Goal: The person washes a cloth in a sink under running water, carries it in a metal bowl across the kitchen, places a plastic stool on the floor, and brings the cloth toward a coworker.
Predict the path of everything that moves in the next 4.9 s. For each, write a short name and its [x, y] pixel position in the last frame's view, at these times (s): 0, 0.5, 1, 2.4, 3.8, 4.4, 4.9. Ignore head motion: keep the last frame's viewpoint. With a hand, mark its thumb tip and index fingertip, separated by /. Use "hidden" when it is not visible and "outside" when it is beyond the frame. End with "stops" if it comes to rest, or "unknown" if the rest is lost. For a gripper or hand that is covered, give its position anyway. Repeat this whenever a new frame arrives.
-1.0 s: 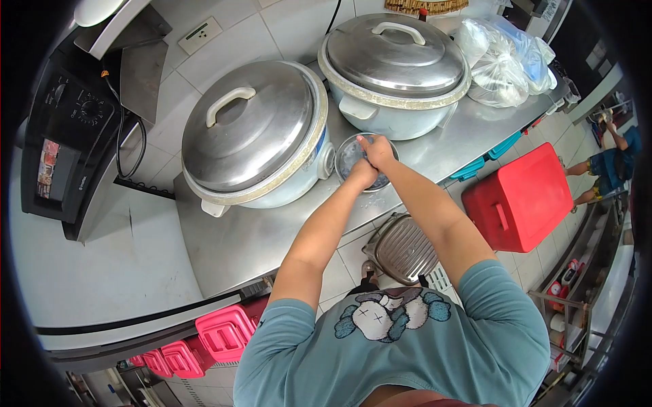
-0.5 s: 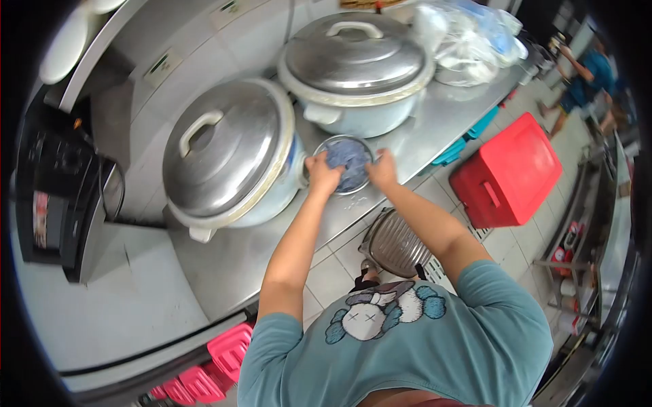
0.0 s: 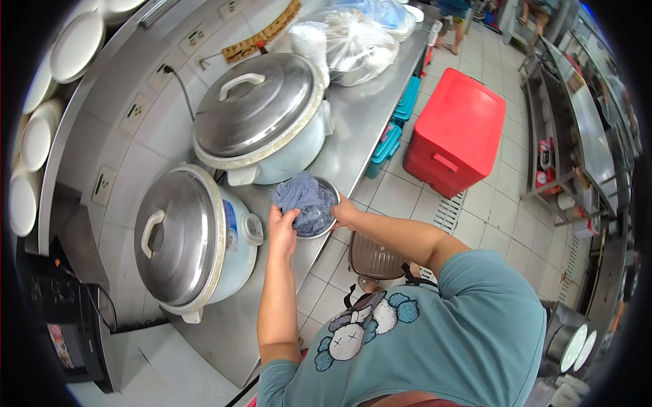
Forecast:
blue-gray cloth: [296, 192] [387, 149] [394, 191] [407, 382] [439, 372] [414, 403] outside
round metal bowl: [311, 208] [420, 177] [465, 144] [365, 99] [365, 99] hidden hidden
left hand: [297, 208]/[286, 190] [373, 150]/[374, 139] [372, 181]/[382, 177] outside [438, 380]/[438, 378] outside/[423, 406] outside
right hand: [331, 211]/[329, 194] [439, 192]/[440, 176] [478, 156]/[481, 146] [415, 141]/[414, 145] [385, 266]/[382, 260] [368, 321]/[365, 318] [371, 328]/[365, 321]

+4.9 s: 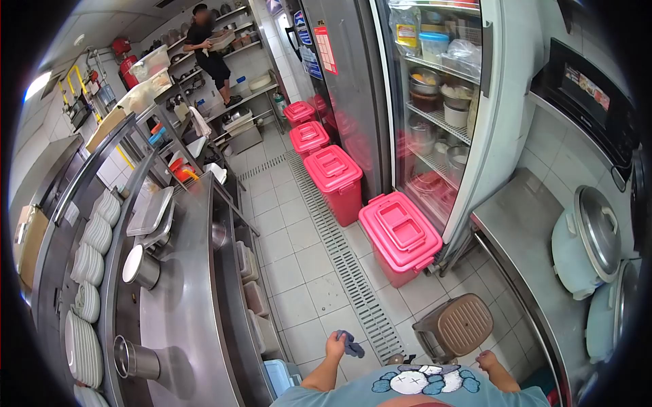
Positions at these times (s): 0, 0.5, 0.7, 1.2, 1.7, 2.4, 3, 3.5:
blue-gray cloth: [349, 344] [445, 325] [461, 332] [491, 325] [386, 276] [285, 155] [219, 115] [242, 111]
left hand: [344, 335]/[342, 334] [445, 336]/[445, 329] [456, 305]/[457, 298] [429, 333]/[423, 318] [319, 297]/[319, 290] [258, 267]/[259, 267] [242, 196]/[243, 199] [237, 182]/[237, 183]
right hand: [475, 360]/[480, 356] [442, 335]/[444, 310] [470, 330]/[466, 326] [482, 329]/[481, 325] [394, 269]/[392, 270] [283, 156]/[285, 152] [216, 103]/[217, 104] [238, 103]/[240, 105]

